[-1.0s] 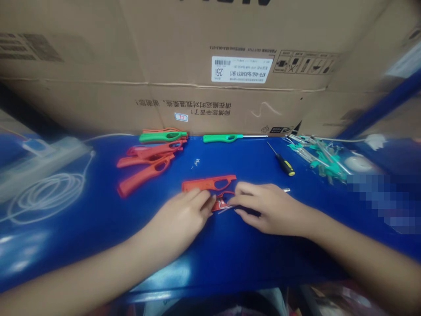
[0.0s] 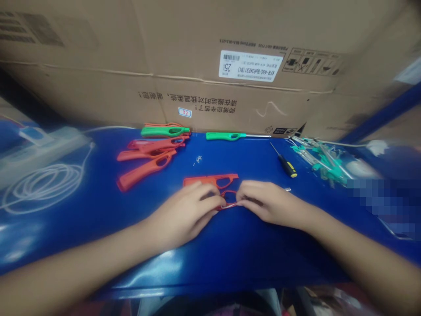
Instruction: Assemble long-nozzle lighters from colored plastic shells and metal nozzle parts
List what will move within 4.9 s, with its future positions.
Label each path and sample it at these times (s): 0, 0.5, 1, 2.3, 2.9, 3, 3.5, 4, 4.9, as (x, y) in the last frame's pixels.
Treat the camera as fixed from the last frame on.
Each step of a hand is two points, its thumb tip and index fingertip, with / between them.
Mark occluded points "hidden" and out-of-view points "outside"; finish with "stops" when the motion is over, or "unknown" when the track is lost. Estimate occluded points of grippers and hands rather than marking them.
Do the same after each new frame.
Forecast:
right hand: (239, 202)/(240, 206) (242, 206)/(238, 210) (243, 205)/(241, 208) (244, 206)/(241, 208) (244, 205)/(241, 207) (242, 206)/(238, 207) (238, 209)/(232, 209) (237, 210)/(228, 208) (238, 208)/(232, 208)

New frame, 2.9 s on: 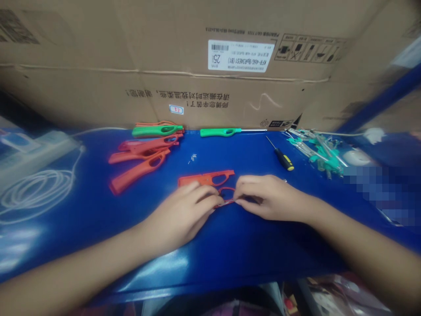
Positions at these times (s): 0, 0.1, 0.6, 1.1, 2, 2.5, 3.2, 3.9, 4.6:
right hand: (241, 201)/(237, 204) (238, 203)/(235, 204) (235, 207)/(228, 206) (233, 207)/(224, 206) (234, 205)/(229, 205) (235, 207)/(228, 206) (240, 204)/(239, 202) (244, 202)/(240, 203) (243, 206)/(233, 204)

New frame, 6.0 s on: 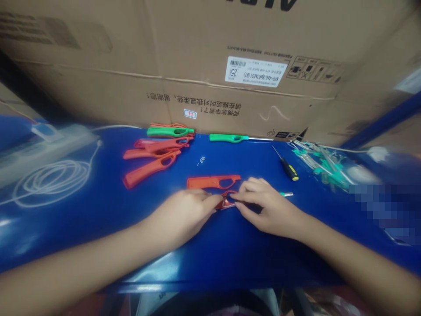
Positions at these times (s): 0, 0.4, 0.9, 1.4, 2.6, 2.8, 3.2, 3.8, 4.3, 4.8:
green plastic trigger: hidden hidden hidden (296, 154) (253, 181) (245, 187) (234, 198) (232, 202) (231, 202) (235, 203)
right hand: (237, 204)/(230, 204) (236, 209)/(230, 207) (299, 159)/(298, 153) (295, 159)/(294, 153) (255, 183)/(258, 186) (249, 191)/(252, 193) (241, 201)/(240, 204) (239, 208)/(240, 210) (241, 208)/(240, 213) (247, 210)/(237, 211)

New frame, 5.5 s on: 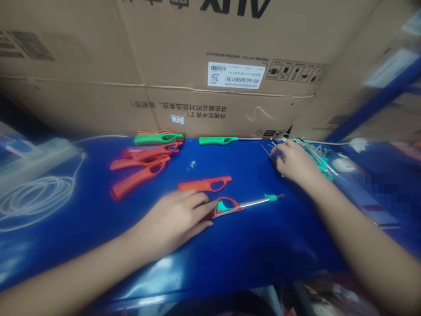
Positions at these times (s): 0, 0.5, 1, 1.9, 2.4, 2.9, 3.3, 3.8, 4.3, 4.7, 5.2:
clear lighter fuel tank: hidden (288, 154) (221, 209) (212, 203) (210, 204) (209, 207) (209, 208) (210, 210) (209, 208) stops
left hand: (210, 220)/(218, 206) (209, 215)/(218, 205) (224, 219)/(231, 200) (218, 207)/(216, 203) (219, 209)/(216, 207) (218, 211)/(220, 207) (218, 213)/(220, 208) (218, 214)/(221, 209) (217, 212)/(220, 208) stops
right hand: (278, 157)/(272, 154) (283, 159)/(282, 155) (224, 215)/(221, 210) (232, 212)/(227, 210) (227, 203)/(232, 202) (227, 203)/(230, 203) (227, 204)/(231, 204) (225, 203)/(231, 204) (226, 204)/(232, 203) (228, 205)/(230, 204) (228, 204)/(229, 206)

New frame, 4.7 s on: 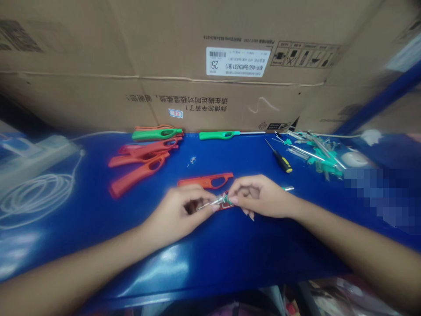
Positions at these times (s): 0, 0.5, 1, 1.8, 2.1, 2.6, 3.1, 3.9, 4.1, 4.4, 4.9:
right hand: (228, 203)/(230, 201) (228, 202)/(229, 203) (227, 200)/(231, 203) (229, 201)/(231, 203) (229, 202)/(230, 205) (229, 202)/(231, 206) (229, 203)/(230, 207) (225, 201)/(228, 206) (224, 200)/(228, 204) (227, 197)/(232, 198) (224, 195)/(230, 198)

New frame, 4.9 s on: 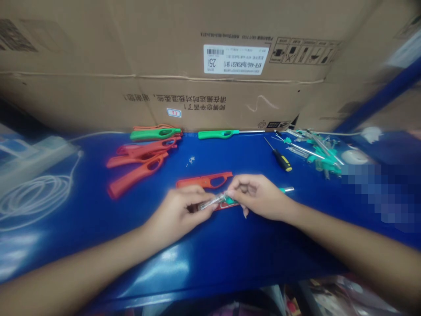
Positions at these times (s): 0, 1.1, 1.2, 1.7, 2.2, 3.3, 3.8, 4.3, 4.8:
left hand: (215, 207)/(222, 202) (214, 207)/(220, 200) (214, 206)/(220, 200) (216, 208)/(224, 201) (216, 206)/(218, 194) (207, 208)/(212, 206) (205, 208)/(211, 207) stops
right hand: (223, 195)/(229, 197) (225, 193)/(225, 195) (226, 193)/(226, 195) (225, 196)/(230, 199) (233, 184)/(230, 183) (232, 206)/(223, 195) (232, 213)/(217, 197) (235, 224)/(215, 204) (237, 221)/(217, 205)

